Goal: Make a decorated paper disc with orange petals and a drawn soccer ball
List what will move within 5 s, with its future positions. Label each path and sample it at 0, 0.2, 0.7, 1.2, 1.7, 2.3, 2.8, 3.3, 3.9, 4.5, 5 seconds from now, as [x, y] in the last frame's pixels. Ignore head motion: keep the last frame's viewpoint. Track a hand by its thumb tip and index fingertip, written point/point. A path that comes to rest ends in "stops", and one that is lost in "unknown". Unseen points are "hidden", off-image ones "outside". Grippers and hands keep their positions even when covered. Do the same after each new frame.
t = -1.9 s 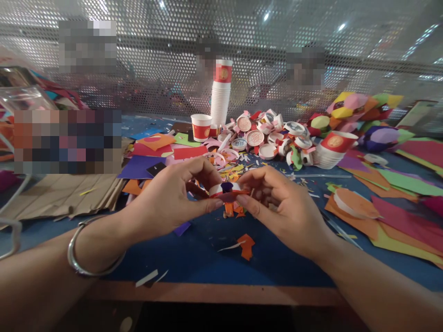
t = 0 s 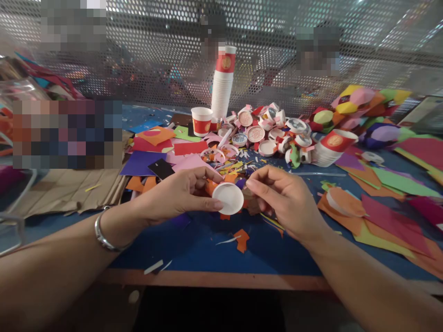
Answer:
white paper disc with orange petals: [228, 198] [228, 201] [227, 201] [221, 207] [203, 226] [195, 240] [200, 238] stops
small orange paper scrap: [241, 240] [241, 240] [241, 240] [241, 240] [241, 240] [241, 240] [241, 240] [242, 235] [220, 184] [235, 205] [228, 204]
left hand: [226, 207]/[223, 186] [226, 210]/[225, 188] [222, 204]/[224, 183] [216, 203]/[220, 182] [205, 216]/[217, 197] [201, 228]/[222, 207] [235, 231]/[236, 220] [243, 239]/[242, 229] [224, 191]/[222, 192] [226, 206]/[231, 212] [223, 212]/[222, 209]
right hand: [245, 181]/[251, 189] [245, 178]/[250, 188] [244, 186]/[252, 196] [243, 200]/[253, 211] [256, 247]/[253, 250] [250, 265]/[240, 252] [264, 260]/[255, 257] [275, 256]/[268, 256] [277, 253]/[270, 252] [273, 253]/[266, 251] [269, 252]/[263, 251]

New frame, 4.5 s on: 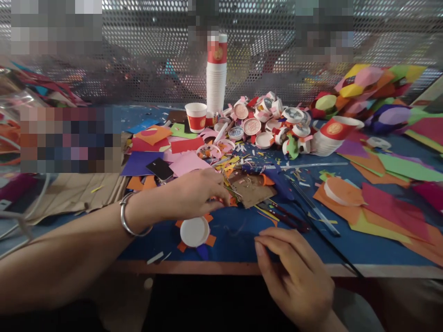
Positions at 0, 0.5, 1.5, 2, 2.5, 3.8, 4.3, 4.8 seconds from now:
left hand: [220, 202]/[225, 207] [218, 207]/[217, 205] [191, 243]/[197, 218] [203, 187]/[204, 170] [195, 169]/[202, 161] unknown
right hand: [263, 244]/[255, 242] [260, 243]/[253, 243] [258, 243]/[255, 244] [258, 243]/[255, 244] [259, 242]/[256, 245] [269, 241]/[264, 243] [268, 243]/[262, 246] [303, 220]/[302, 215]

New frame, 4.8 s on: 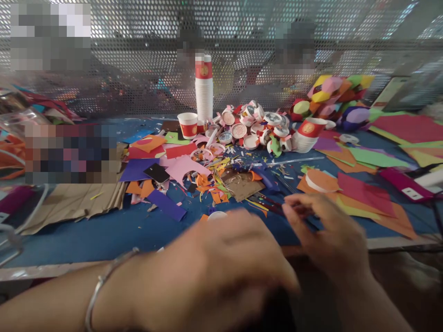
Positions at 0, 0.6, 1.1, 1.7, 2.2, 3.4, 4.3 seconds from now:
white paper disc with orange petals: [217, 216] [217, 216] [217, 216] [207, 222] stops
clear pen with black tip: [293, 189] [293, 189] [285, 208] [272, 238] [232, 233] [231, 232] [228, 232]
left hand: [262, 267]/[288, 282] [204, 194]/[206, 191] [216, 252]/[228, 214] [219, 247]/[226, 218] stops
right hand: [287, 205]/[286, 201] [303, 194]/[294, 184] unknown

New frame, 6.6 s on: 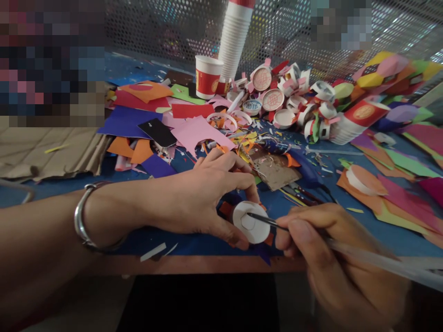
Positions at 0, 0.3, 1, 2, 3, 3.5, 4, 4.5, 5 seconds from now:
clear pen with black tip: [339, 248] [336, 253] [348, 256] [345, 264] [354, 261] [362, 239] [354, 235] [342, 232] [340, 229]
right hand: [291, 224]/[279, 232] [281, 227]/[274, 230] [299, 227]/[285, 235] [299, 226]/[288, 228] [300, 231]/[294, 241] [300, 210]/[297, 240] [295, 208]/[292, 247] [274, 213]/[277, 239] [277, 210]/[281, 241]

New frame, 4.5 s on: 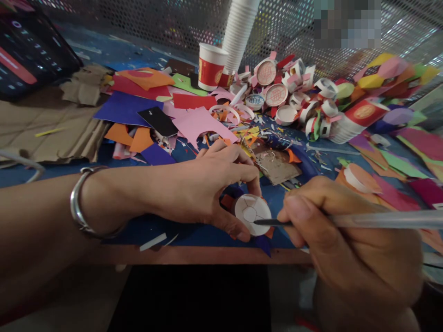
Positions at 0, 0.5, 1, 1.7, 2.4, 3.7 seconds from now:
clear pen with black tip: [350, 220] [347, 218] [360, 207] [367, 216] [358, 237] [334, 223]
left hand: [253, 244]/[253, 203] [253, 241]/[254, 203] [252, 240]/[254, 202] [245, 239]/[257, 200] stops
right hand: [280, 203]/[281, 229] [282, 200]/[285, 231] [287, 192]/[287, 222] [294, 196]/[285, 216] [285, 219]/[281, 227] [271, 209]/[265, 212]

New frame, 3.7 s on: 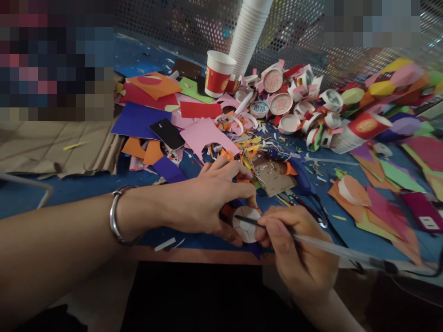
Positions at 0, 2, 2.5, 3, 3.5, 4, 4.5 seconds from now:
clear pen with black tip: [311, 242] [349, 252] [332, 250] [325, 254] [309, 244] [311, 254] [309, 259]
right hand: [264, 223]/[258, 225] [305, 224]/[293, 227] [289, 226]/[284, 226] [282, 227]/[276, 226] [272, 221]/[267, 225] [271, 226]/[267, 230] [270, 227]/[265, 233]

